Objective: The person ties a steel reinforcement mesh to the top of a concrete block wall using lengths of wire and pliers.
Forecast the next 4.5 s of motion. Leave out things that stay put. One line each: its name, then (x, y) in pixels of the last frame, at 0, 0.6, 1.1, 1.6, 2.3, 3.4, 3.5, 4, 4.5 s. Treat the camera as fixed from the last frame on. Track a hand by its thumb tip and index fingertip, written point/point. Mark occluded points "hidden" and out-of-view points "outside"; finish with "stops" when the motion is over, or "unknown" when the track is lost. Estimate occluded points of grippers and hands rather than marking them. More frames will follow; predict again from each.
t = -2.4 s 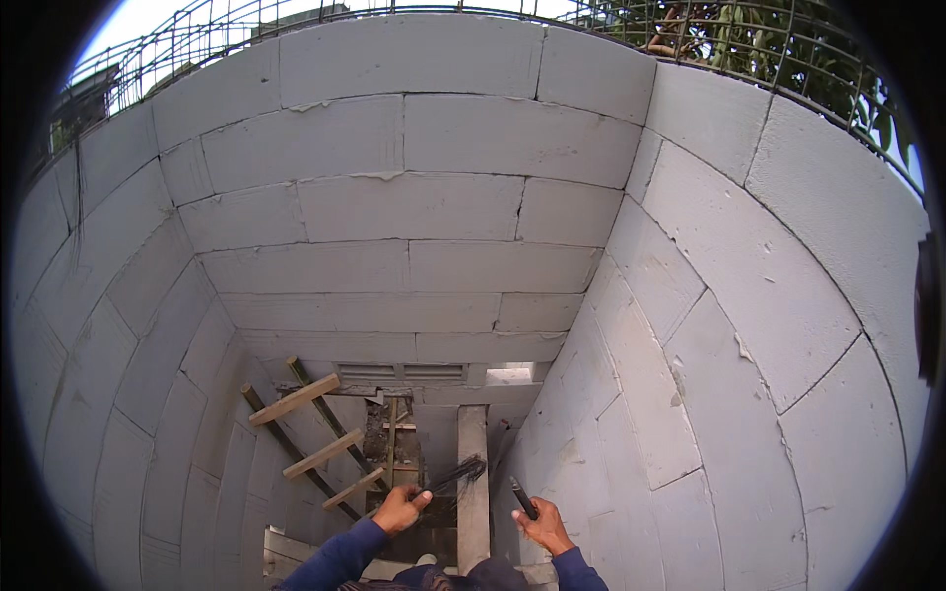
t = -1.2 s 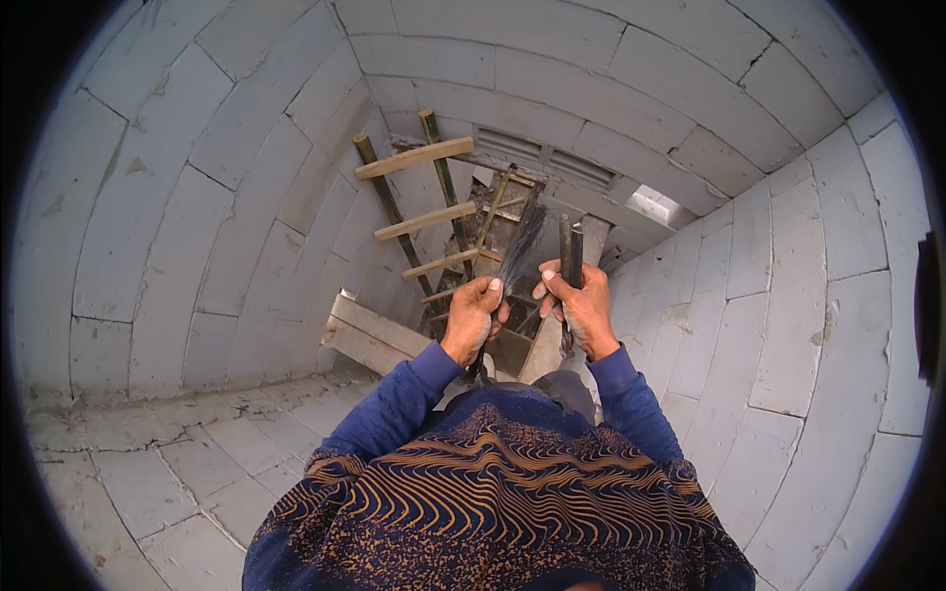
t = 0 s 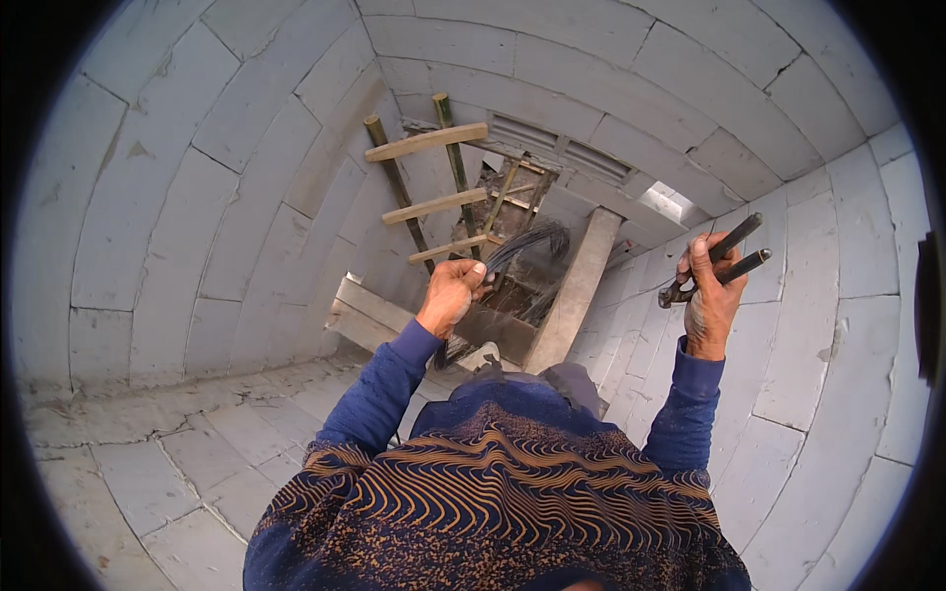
bundle of black tie wire: (520, 244) (529, 185) (517, 253) (498, 256) (490, 275) (366, 38) (390, 39) (772, 225) (799, 240)
black-handled pliers: (712, 266) (620, 215) (538, 234) (548, 208) (565, 218) (753, 257) (759, 267) (842, 312) (829, 310)
left hand: (484, 260)/(490, 278) (486, 185)/(476, 208) (507, 254)/(496, 253) (474, 284)/(480, 277) (463, 314)/(452, 308) (239, 166)/(246, 173) (229, 171)/(227, 179) (717, 149)/(697, 122) (771, 172)/(763, 146)
right hand: (698, 237)/(700, 244) (589, 233)/(589, 222) (525, 257)/(534, 262) (533, 240)/(546, 238) (532, 231)/(542, 231) (742, 229)/(742, 242) (751, 237)/(748, 251) (826, 299)/(818, 288) (822, 304)/(815, 313)

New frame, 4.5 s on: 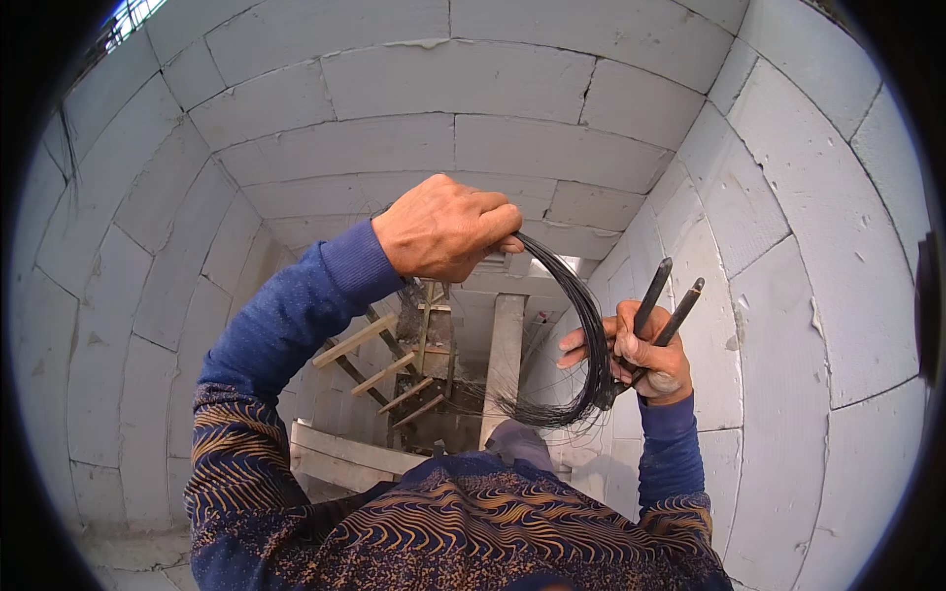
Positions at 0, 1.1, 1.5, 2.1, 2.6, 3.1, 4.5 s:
bundle of black tie wire: (573, 293) (555, 279) (553, 286) (557, 285) (514, 190) (381, 204) hidden
black-handled pliers: (646, 337) (593, 294) (585, 294) (588, 300) (648, 351) (702, 360) (705, 346)
left hand: (512, 248)/(493, 230) (585, 359)/(572, 336) (548, 347)/(540, 336) (541, 319)/(530, 342) (463, 255)/(464, 288) (251, 159)/(279, 164) unknown
right hand: (624, 341)/(634, 346) (568, 281)/(579, 291) (561, 280)/(562, 288) (576, 271)/(564, 276) (634, 335)/(635, 345) (685, 350)/(689, 359) (688, 351)/(684, 356)

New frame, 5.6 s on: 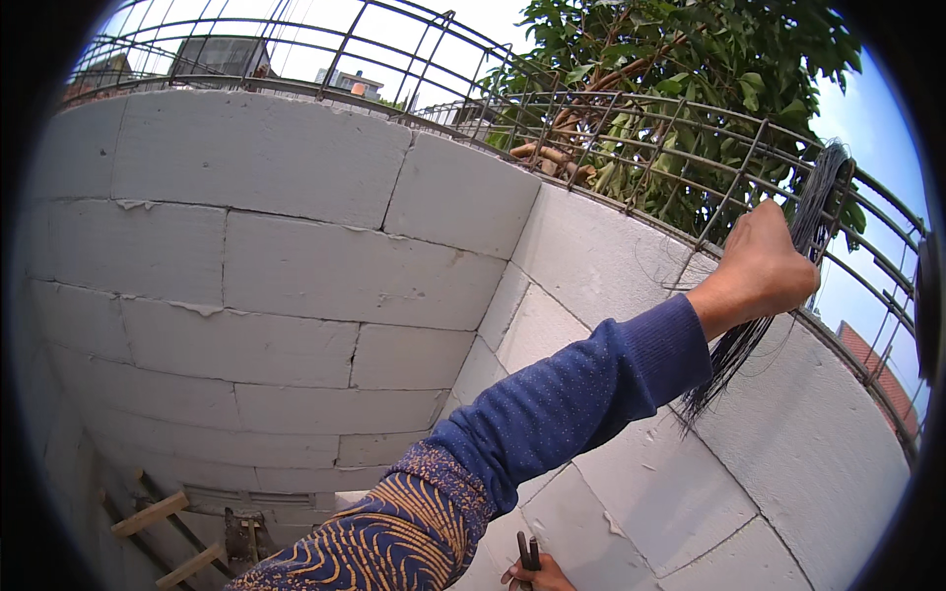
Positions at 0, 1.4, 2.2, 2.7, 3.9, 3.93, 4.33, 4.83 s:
bundle of black tie wire: (806, 236) (741, 284) stops
black-handled pliers: (529, 561) (492, 549) (491, 525) (469, 487) (462, 466) (464, 467) (464, 475) (461, 478)
left hand: (790, 276)/(783, 255) (767, 264)/(753, 253) (544, 145)/(526, 137) (542, 162)/(532, 148) (543, 158)/(535, 159) (546, 160)/(537, 159) (550, 160)/(534, 156) (536, 158)/(531, 152)
right hand: (508, 569)/(504, 568) (471, 557)/(469, 557) (471, 539)/(466, 545) (450, 498)/(446, 504) (443, 489)/(444, 495) (444, 490)/(445, 495) (447, 496)/(449, 500) (443, 502)/(444, 497)

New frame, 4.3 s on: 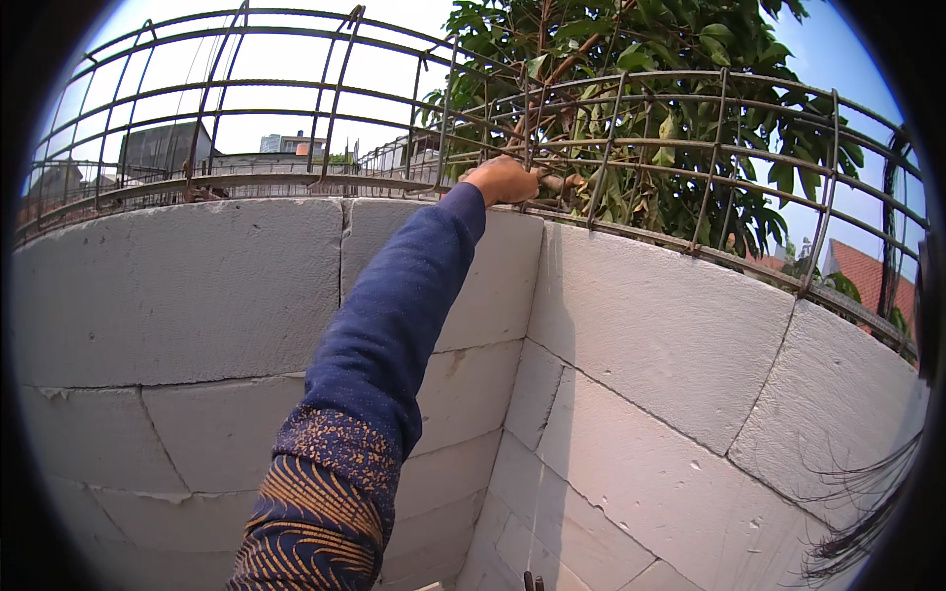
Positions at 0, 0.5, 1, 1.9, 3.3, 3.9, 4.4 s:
black-handled pliers: (532, 584) (528, 583) (514, 584) outside outside outside (522, 586)
left hand: (536, 185)/(512, 184) (521, 189)/(509, 182) (528, 187)/(509, 186) (495, 198)/(498, 185) (509, 179)/(503, 171) (527, 141)/(504, 169) (548, 165)/(513, 179)

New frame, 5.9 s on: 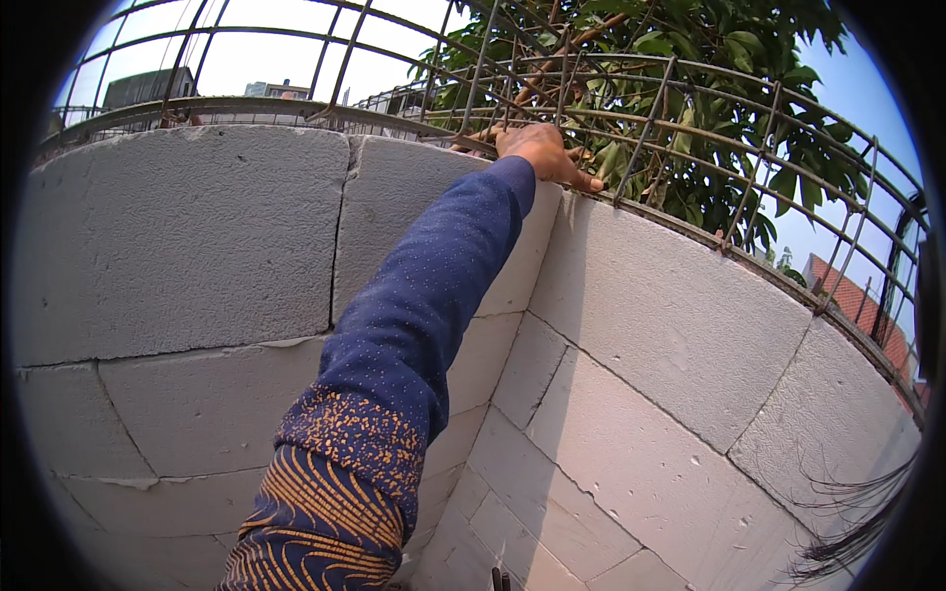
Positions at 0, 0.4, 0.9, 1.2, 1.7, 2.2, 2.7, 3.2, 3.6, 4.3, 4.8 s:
black-handled pliers: (500, 581) (496, 579) (492, 567) (492, 571) (497, 569) (523, 563) (500, 541) (490, 549) (486, 557) (435, 505) (425, 505)
left hand: (599, 189)/(553, 162) (553, 160)/(527, 141) (545, 155)/(524, 143) (533, 150)/(504, 140) (590, 148)/(569, 140) (495, 465)/(489, 470) (478, 571)/(474, 556) (461, 571)/(464, 560) (466, 582)/(460, 561) (430, 517)/(425, 519) (418, 518)/(412, 518)
right hand: outside (484, 590)/outside (480, 583)/(484, 590) (479, 579)/(482, 587) (482, 578)/(485, 585) (502, 564)/(504, 572) (486, 528)/(484, 536) (479, 536)/(473, 544) (473, 548)/(464, 552) (520, 453)/(522, 440) (518, 111)/(515, 121)

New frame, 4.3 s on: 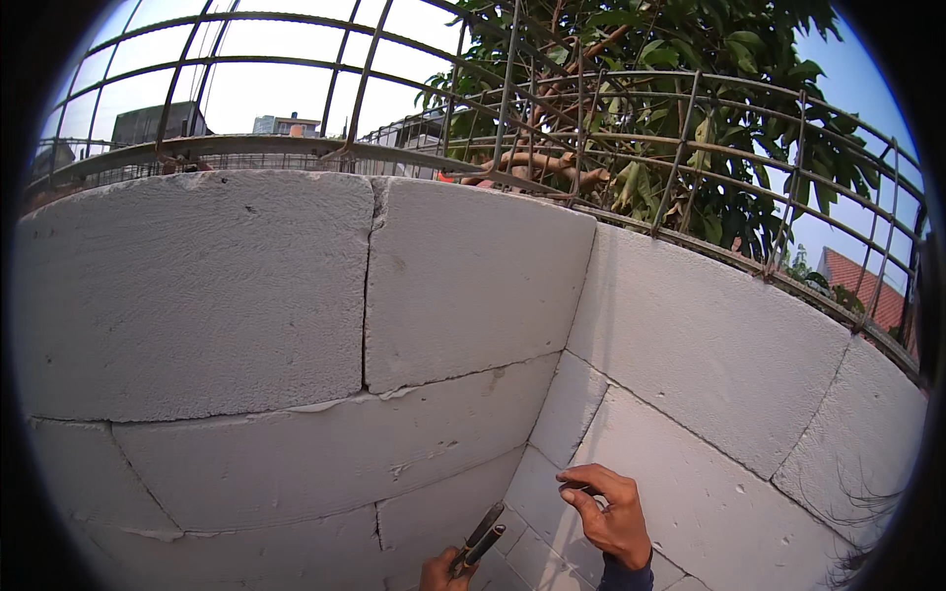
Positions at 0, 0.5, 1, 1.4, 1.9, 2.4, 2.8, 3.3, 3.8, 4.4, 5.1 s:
black-handled pliers: (473, 548) (463, 549) (426, 541) (400, 550) (405, 550) (429, 556) (434, 556) (447, 554) (445, 554) (436, 539) (526, 550)
left hand: (467, 560)/(463, 562) (456, 562)/(449, 563) (423, 556)/(416, 556) (414, 568)/(404, 582) (412, 577)/(404, 589) (426, 586)/outside (432, 582)/(425, 585) (433, 583)/(429, 583) (431, 585)/(429, 585) (446, 559)/(437, 566) (518, 575)/(500, 569)
right hand: (564, 498)/(564, 484) (549, 142)/(545, 153) (521, 129)/(508, 187) (498, 128)/(508, 197) (482, 142)/(489, 189) (501, 147)/(513, 195) (621, 137)/(607, 165) (633, 122)/(573, 148) (615, 120)/(568, 148) (590, 274)/(578, 278) (573, 494)/(558, 479)

